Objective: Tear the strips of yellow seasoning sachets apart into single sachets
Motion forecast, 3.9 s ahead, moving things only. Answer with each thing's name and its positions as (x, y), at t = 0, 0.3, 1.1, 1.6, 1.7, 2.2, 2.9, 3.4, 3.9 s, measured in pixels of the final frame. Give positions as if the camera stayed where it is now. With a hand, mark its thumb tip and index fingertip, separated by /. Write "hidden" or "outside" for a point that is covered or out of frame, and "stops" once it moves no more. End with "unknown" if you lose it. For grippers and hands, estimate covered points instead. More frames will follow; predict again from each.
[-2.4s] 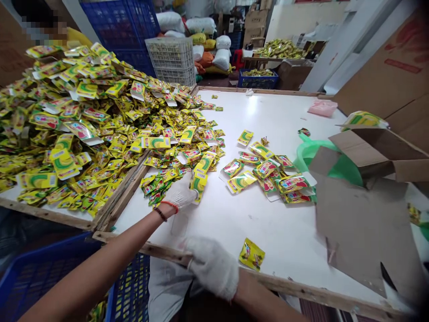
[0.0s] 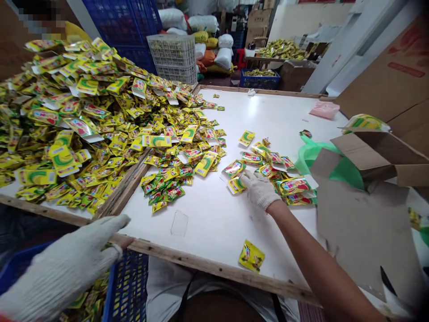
small yellow-green carton: (237, 184) (234, 190) (220, 243) (218, 246) (218, 245) (217, 246) hidden hidden hidden
small yellow-green carton: (233, 169) (233, 169) (233, 169) (233, 169) (233, 169) (233, 169) (225, 176) (220, 225) (222, 245)
right hand: (249, 186)/(238, 173) (246, 192)/(234, 183) (232, 232)/(230, 222) (228, 226)/(223, 224) (229, 226)/(222, 226) (232, 241)/(222, 235) (233, 178)/(227, 170) (231, 233)/(231, 218) (233, 232)/(229, 231)

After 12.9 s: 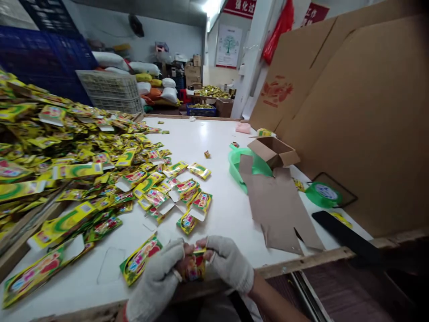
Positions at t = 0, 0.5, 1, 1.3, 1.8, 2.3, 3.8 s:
small yellow-green carton: (202, 203) (197, 200) (202, 248) (201, 258) (194, 260) (193, 262) hidden
small yellow-green carton: (190, 219) (190, 219) (190, 219) (190, 219) (190, 219) (190, 219) (195, 255)
left hand: (177, 261)/(184, 255) (147, 293)/(155, 266) (194, 247)/(193, 232) (196, 252)/(199, 241) (193, 249)/(197, 231) (192, 249)/(201, 244) (188, 258)/(182, 242)
right hand: (203, 251)/(197, 241) (202, 215)/(196, 201) (213, 251)/(216, 236) (215, 253)/(211, 239) (207, 246)/(200, 236) (205, 246)/(196, 246) (202, 245)/(191, 238)

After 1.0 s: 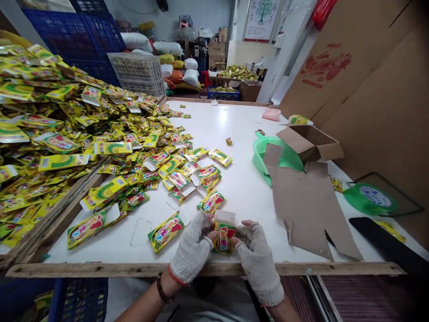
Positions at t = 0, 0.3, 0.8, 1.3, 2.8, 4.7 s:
small yellow-green carton: (224, 234) (222, 243) (216, 244) (216, 247) hidden hidden
small yellow-green carton: (211, 203) (211, 203) (211, 203) (211, 203) (214, 240) hidden
left hand: (215, 232)/(214, 218) (218, 237)/(220, 227) (214, 233)/(218, 217) (214, 233)/(222, 230) (209, 241)/(204, 225) (172, 219)/(168, 210)
right hand: (233, 238)/(237, 225) (235, 241)/(232, 227) (228, 233)/(221, 222) (227, 233)/(217, 231) (224, 232)/(214, 223) outside

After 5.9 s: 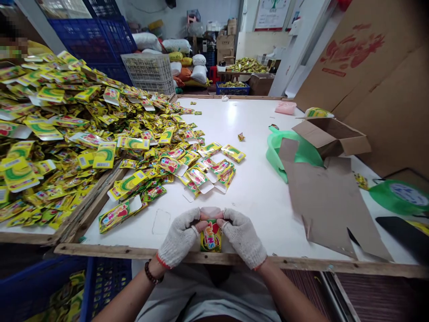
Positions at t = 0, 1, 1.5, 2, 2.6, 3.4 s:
small yellow-green carton: (219, 168) (219, 168) (219, 168) (217, 164) (217, 218) (212, 235)
right hand: (219, 220)/(214, 216) (220, 226)/(215, 218) (219, 228)/(211, 221) (221, 178)/(213, 165) (224, 222)/(225, 203) (219, 218)/(211, 219)

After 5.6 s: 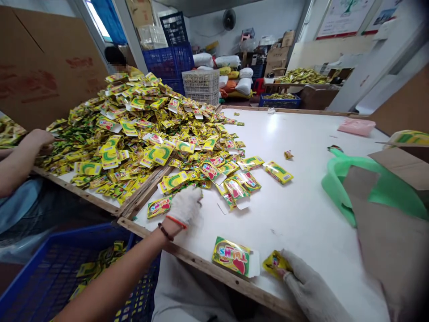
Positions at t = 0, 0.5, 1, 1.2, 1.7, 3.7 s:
small yellow-green carton: (233, 256) (233, 256) (233, 256) (237, 258) (241, 244) hidden
yellow seasoning sachet: (276, 264) (264, 242) (263, 237) (275, 252) (271, 249) hidden
yellow-green seasoning sachet: hidden (213, 201) (256, 238) (270, 253) (266, 252) hidden
left hand: (200, 200)/(202, 199) (213, 200)/(215, 200) (256, 241)/(254, 239) (242, 268)/(245, 243) (243, 251)/(246, 237) unknown
right hand: (285, 267)/(276, 253) (272, 244)/(263, 236) (264, 241)/(258, 227) (273, 245)/(269, 247) (272, 248)/(270, 256) unknown

